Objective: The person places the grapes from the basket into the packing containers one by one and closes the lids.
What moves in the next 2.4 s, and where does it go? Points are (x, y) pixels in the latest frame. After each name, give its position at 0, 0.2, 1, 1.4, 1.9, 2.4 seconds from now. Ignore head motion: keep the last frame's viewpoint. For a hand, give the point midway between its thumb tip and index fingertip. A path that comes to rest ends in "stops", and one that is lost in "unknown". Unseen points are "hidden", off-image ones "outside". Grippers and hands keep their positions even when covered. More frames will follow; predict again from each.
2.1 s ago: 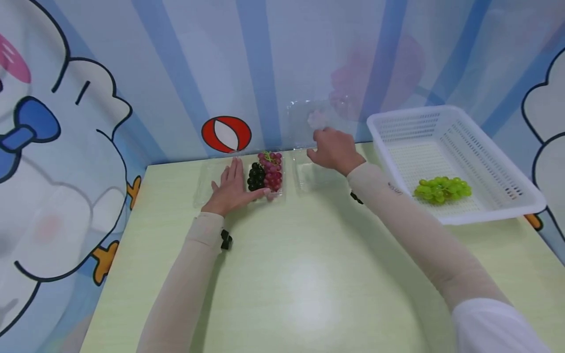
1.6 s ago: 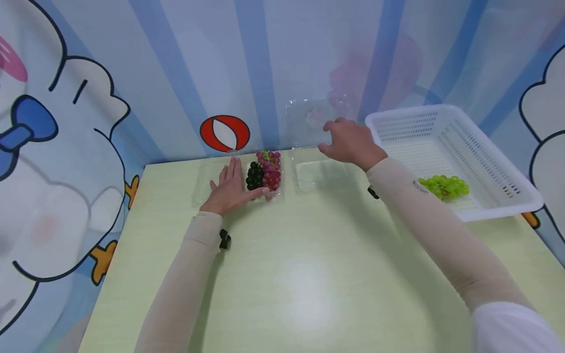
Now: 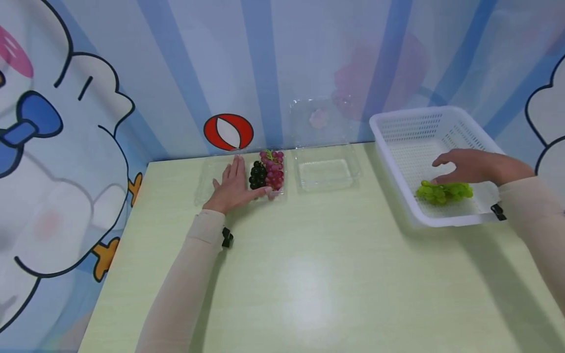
bunch of green grapes: (444, 192) (444, 192) (442, 191) (443, 193) (446, 194) (443, 177)
right hand: (421, 176) (424, 179) (425, 189) (425, 195) (426, 193) (418, 178)

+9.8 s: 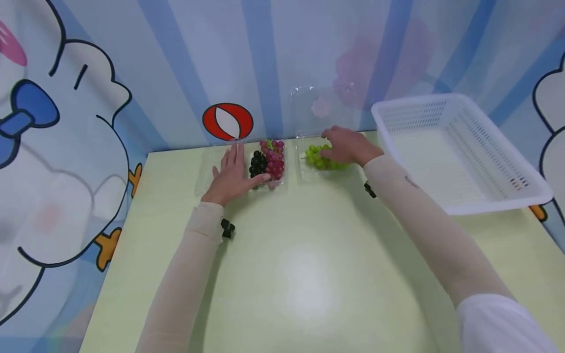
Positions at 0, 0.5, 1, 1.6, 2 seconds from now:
left hand: (257, 160) (243, 160) (237, 172) (233, 188) (226, 185)
right hand: (317, 149) (309, 148) (297, 147) (281, 139) (277, 149)

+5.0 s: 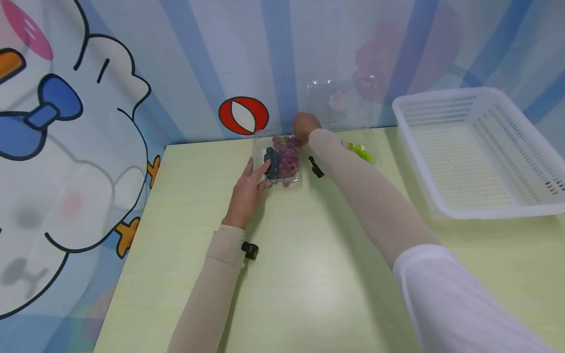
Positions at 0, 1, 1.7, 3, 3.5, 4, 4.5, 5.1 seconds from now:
clear plastic clamshell container: (277, 159) (274, 160) (273, 160) (274, 159) (276, 158) (276, 160) (296, 158) (296, 158)
left hand: (271, 172) (271, 172) (272, 172) (272, 172) (272, 172) (272, 172) (280, 146) (297, 108)
right hand: (298, 141) (286, 160) (295, 181) (292, 178) (292, 179) (292, 179) (318, 173) (363, 169)

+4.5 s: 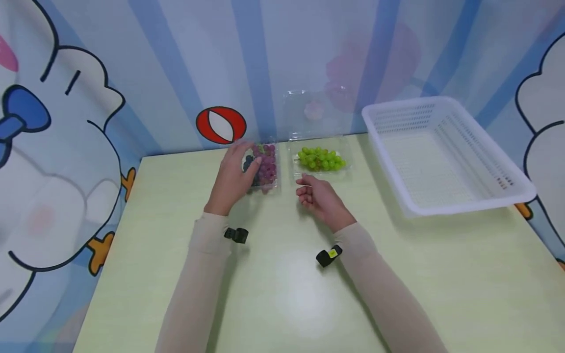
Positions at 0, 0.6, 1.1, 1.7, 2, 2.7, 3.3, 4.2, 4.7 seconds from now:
clear clamshell container with sticker: (318, 138) (318, 138) (317, 139) (317, 139) (318, 140) (317, 146) (316, 153) (319, 156) (319, 158)
left hand: (259, 154) (274, 116) (282, 111) (285, 110) (287, 112) (289, 121) (291, 135) (292, 156) (292, 161)
right hand: (296, 179) (339, 173) (342, 171) (341, 170) (341, 170) (341, 171) (339, 171) (348, 161) (341, 166)

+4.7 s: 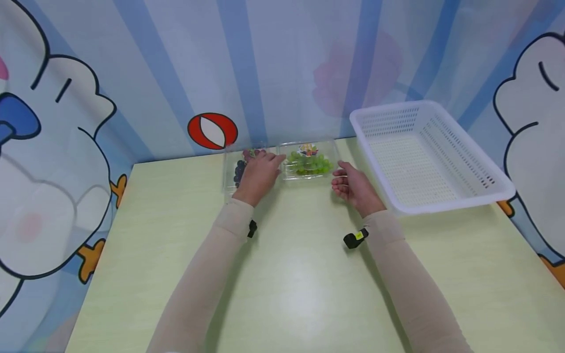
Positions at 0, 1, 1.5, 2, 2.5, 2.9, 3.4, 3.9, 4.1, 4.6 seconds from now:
right hand: (330, 169) (330, 172) (329, 172) (324, 177) (294, 178) (285, 177) (280, 177) stops

